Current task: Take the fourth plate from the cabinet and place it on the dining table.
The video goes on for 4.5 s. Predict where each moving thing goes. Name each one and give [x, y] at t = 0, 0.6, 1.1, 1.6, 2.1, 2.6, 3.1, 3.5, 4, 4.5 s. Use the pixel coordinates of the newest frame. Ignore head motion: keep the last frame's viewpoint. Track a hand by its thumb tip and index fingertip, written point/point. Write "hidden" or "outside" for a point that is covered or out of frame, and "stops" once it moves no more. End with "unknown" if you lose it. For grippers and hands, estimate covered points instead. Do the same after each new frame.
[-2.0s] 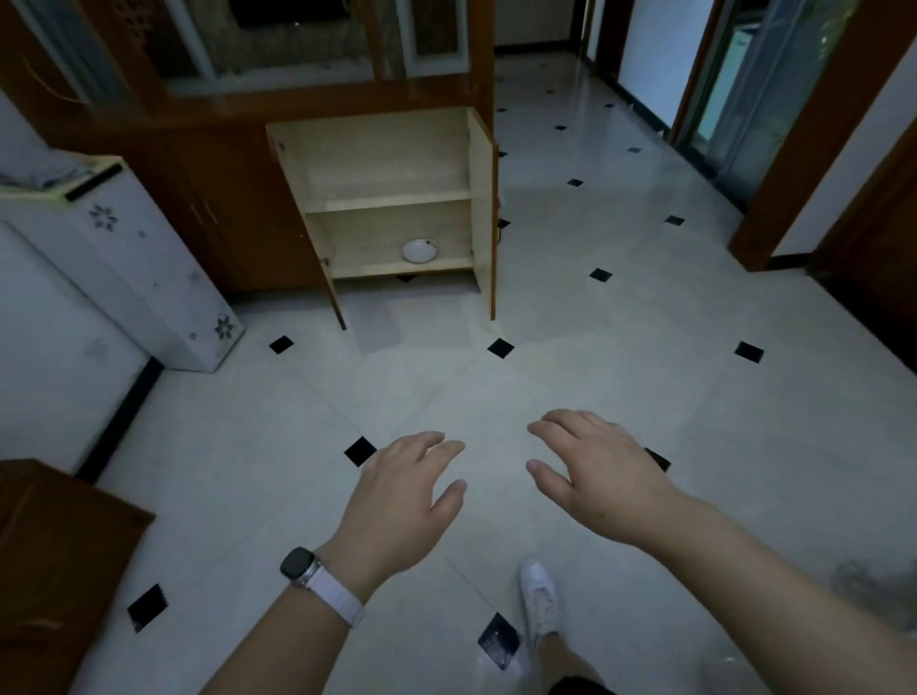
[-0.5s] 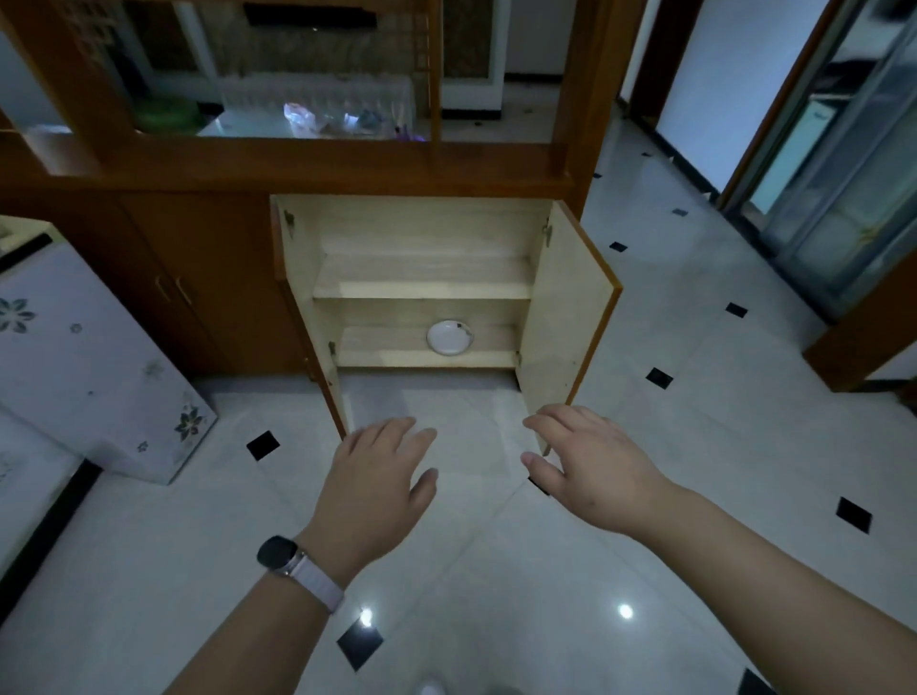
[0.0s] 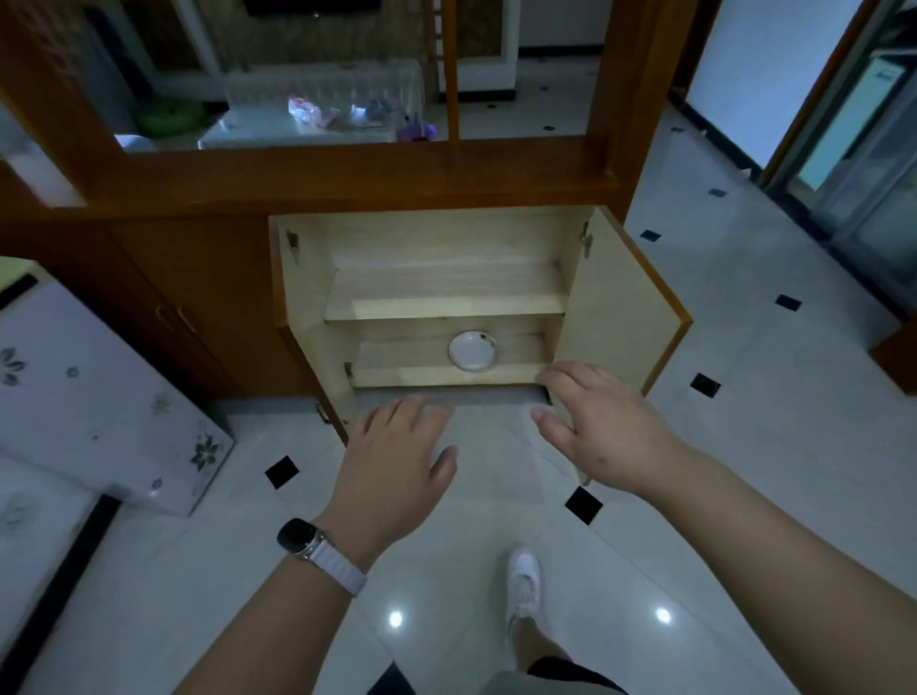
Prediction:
white plate with cartoon figures: [473, 350] [473, 350] [473, 350] [473, 350] [473, 350] [473, 350] [473, 348] [473, 348] [468, 356] [458, 373]
left hand: [445, 451]/[439, 422] [450, 285]/[443, 271] [431, 269]/[428, 257] [422, 276]/[417, 275] [453, 333]/[452, 326] [450, 366]/[448, 358] [447, 360]/[447, 364] [457, 356]/[458, 351] [448, 363]/[449, 354] [442, 386]/[435, 373]
right hand: [534, 409]/[539, 377] [522, 264]/[521, 255] [500, 251]/[503, 246] [467, 262]/[474, 262] [489, 326]/[493, 322] [492, 366]/[497, 358] [494, 360]/[499, 362] [488, 357]/[489, 357] [486, 367]/[488, 358] [478, 383]/[483, 372]

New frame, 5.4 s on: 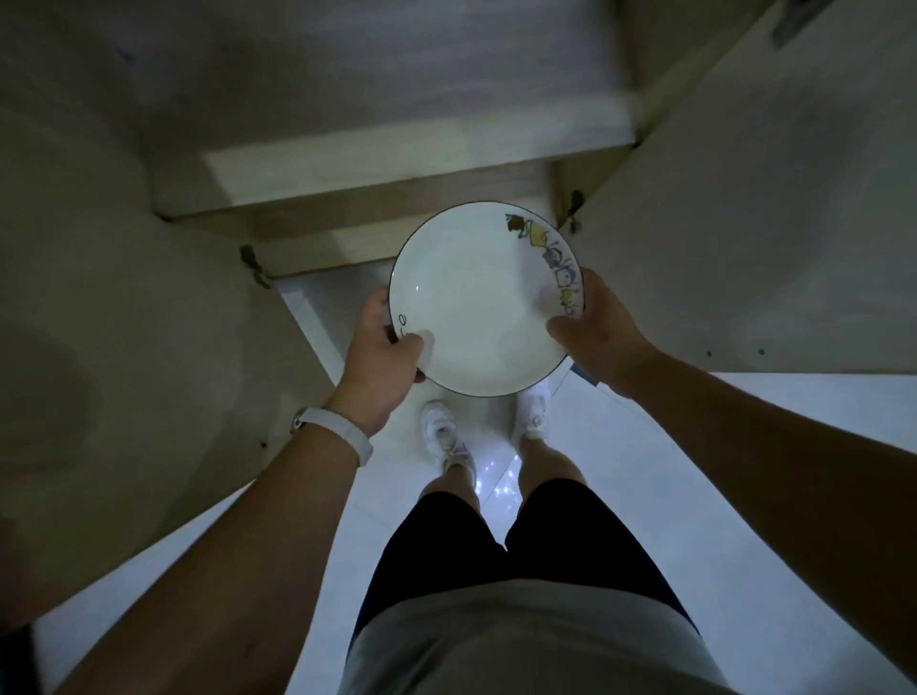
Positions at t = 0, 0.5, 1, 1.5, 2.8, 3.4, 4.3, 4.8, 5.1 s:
white plate with cartoon figures: [486, 298] [640, 374] outside outside outside outside outside outside outside
left hand: [416, 335]/[408, 290] [502, 373]/[515, 309] outside/[914, 692] outside outside outside outside outside outside
right hand: [554, 326]/[550, 288] [687, 411]/[691, 341] outside outside outside outside outside outside outside

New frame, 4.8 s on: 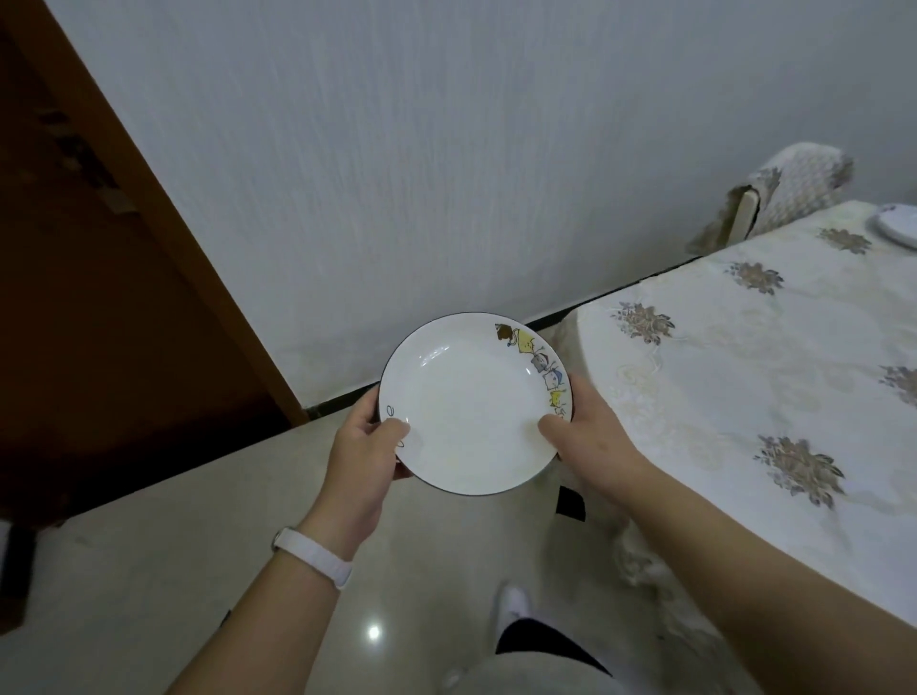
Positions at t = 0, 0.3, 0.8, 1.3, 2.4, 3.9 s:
white plate with cartoon figures: [474, 403] [457, 334] [487, 215] [551, 186] [681, 151] [746, 289]
left hand: [404, 429]/[410, 384] [399, 352]/[406, 316] [440, 222]/[451, 190] [508, 185]/[520, 164] [654, 133]/[680, 122] [754, 268]/[778, 280]
right hand: [546, 424]/[535, 380] [512, 351]/[505, 325] [528, 236]/[526, 213] [583, 205]/[589, 189] [685, 182]/[713, 175] [714, 293]/[730, 315]

